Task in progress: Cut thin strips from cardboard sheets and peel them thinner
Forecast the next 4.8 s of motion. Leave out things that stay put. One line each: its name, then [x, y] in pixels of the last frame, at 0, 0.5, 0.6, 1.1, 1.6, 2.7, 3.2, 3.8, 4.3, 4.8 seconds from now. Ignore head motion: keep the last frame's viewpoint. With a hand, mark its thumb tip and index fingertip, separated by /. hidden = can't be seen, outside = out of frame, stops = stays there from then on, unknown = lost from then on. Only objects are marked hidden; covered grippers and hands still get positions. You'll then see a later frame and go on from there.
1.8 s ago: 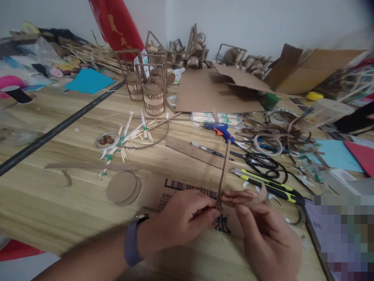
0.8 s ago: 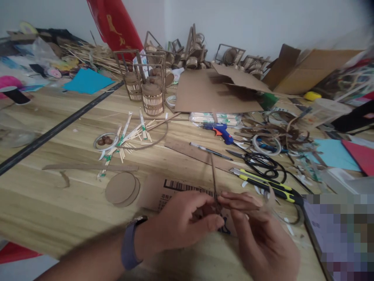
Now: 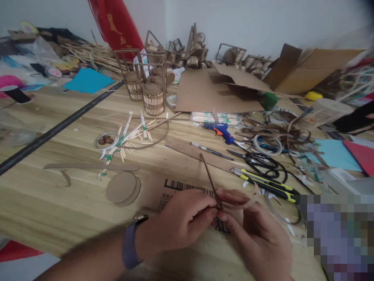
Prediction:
thin corrugated cardboard strip: [217, 199] [217, 198] [217, 200] [220, 203] [219, 198] [206, 187] [205, 188] [212, 196] [214, 198] [215, 203]
curled brown paper layer: [252, 200] [256, 210] [259, 213] [261, 206] [257, 213] [225, 170] [223, 169] [248, 190] [257, 193] [262, 189]
left hand: [216, 208]/[212, 224] [221, 214]/[216, 223] [221, 215]/[215, 227] [220, 219]/[219, 235] [223, 213]/[212, 227] [211, 193]/[208, 203] [213, 194]/[209, 204] [212, 207]/[208, 219] [217, 207]/[212, 220] [216, 212]/[212, 233]
right hand: [218, 212]/[221, 197] [222, 211]/[221, 213] [224, 210]/[222, 219] [230, 206]/[225, 214] [227, 210]/[220, 213] unknown

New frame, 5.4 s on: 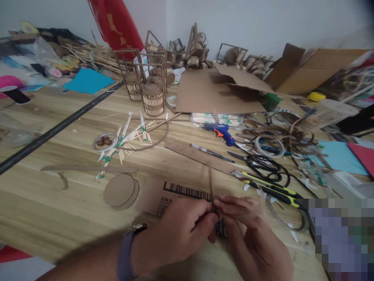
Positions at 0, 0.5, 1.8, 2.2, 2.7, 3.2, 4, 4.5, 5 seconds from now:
thin corrugated cardboard strip: [213, 208] [213, 208] [211, 210] [211, 212] [214, 216] [210, 215] [206, 220] [206, 223] [202, 223]
curled brown paper layer: [262, 199] [266, 199] [257, 194] [260, 193] [269, 193] [256, 196] [255, 190] [267, 192] [261, 188]
left hand: [216, 214]/[212, 238] [222, 217]/[216, 229] [216, 215]/[212, 233] [222, 218]/[217, 230] [220, 220]/[218, 241] [220, 212]/[217, 228] [218, 211]/[214, 226] [219, 223]/[214, 237] [217, 216]/[214, 234]
right hand: [225, 214]/[217, 213] [227, 216]/[223, 216] [226, 213]/[220, 211] [225, 217]/[221, 215] [232, 214]/[224, 211] [221, 215]/[218, 211] [220, 215]/[218, 215] [232, 210]/[226, 211] [227, 212]/[221, 212]

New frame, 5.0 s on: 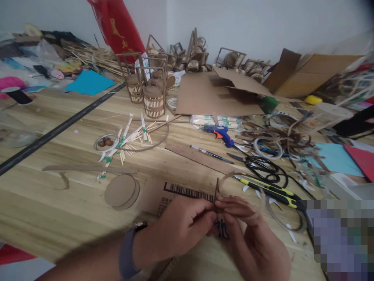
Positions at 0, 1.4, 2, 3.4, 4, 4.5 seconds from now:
thin corrugated cardboard strip: [202, 222] [198, 223] [199, 224] [193, 229] [192, 229] [192, 232]
curled brown paper layer: [259, 187] [252, 188] [263, 186] [256, 186] [268, 197] [271, 187]
left hand: [216, 215]/[214, 234] [217, 211]/[214, 227] [225, 221]/[215, 236] [217, 213]/[213, 233] [217, 211]/[213, 228] [216, 215]/[211, 234]

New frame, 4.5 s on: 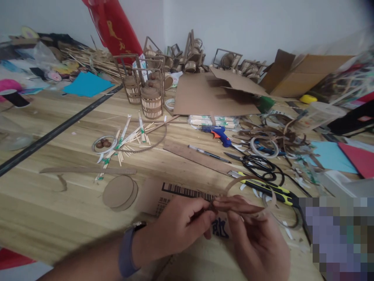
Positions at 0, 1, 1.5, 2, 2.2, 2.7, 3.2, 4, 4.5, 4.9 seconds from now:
thin corrugated cardboard strip: [189, 231] [188, 235] [181, 231] [187, 240] [198, 247] [206, 235] [192, 208] [195, 204] [190, 207] [202, 206]
curled brown paper layer: [266, 185] [238, 177] [279, 161] hidden hidden hidden hidden hidden hidden hidden
cardboard piece with printed barcode: [190, 208] [190, 208] [190, 208] [190, 208] [190, 208] [190, 208] [198, 182] [222, 152] stops
left hand: [213, 213]/[209, 233] [218, 218]/[211, 241] [218, 206]/[213, 216] [229, 222]/[209, 238] [239, 242]/[222, 256] unknown
right hand: [228, 211]/[223, 210] [231, 193]/[231, 205] [276, 186]/[279, 188] [253, 189]/[254, 193] [228, 211]/[231, 241] [255, 207]/[240, 205] [228, 200]/[224, 176] [215, 215]/[211, 206] [208, 216]/[203, 214] [211, 209]/[207, 212]

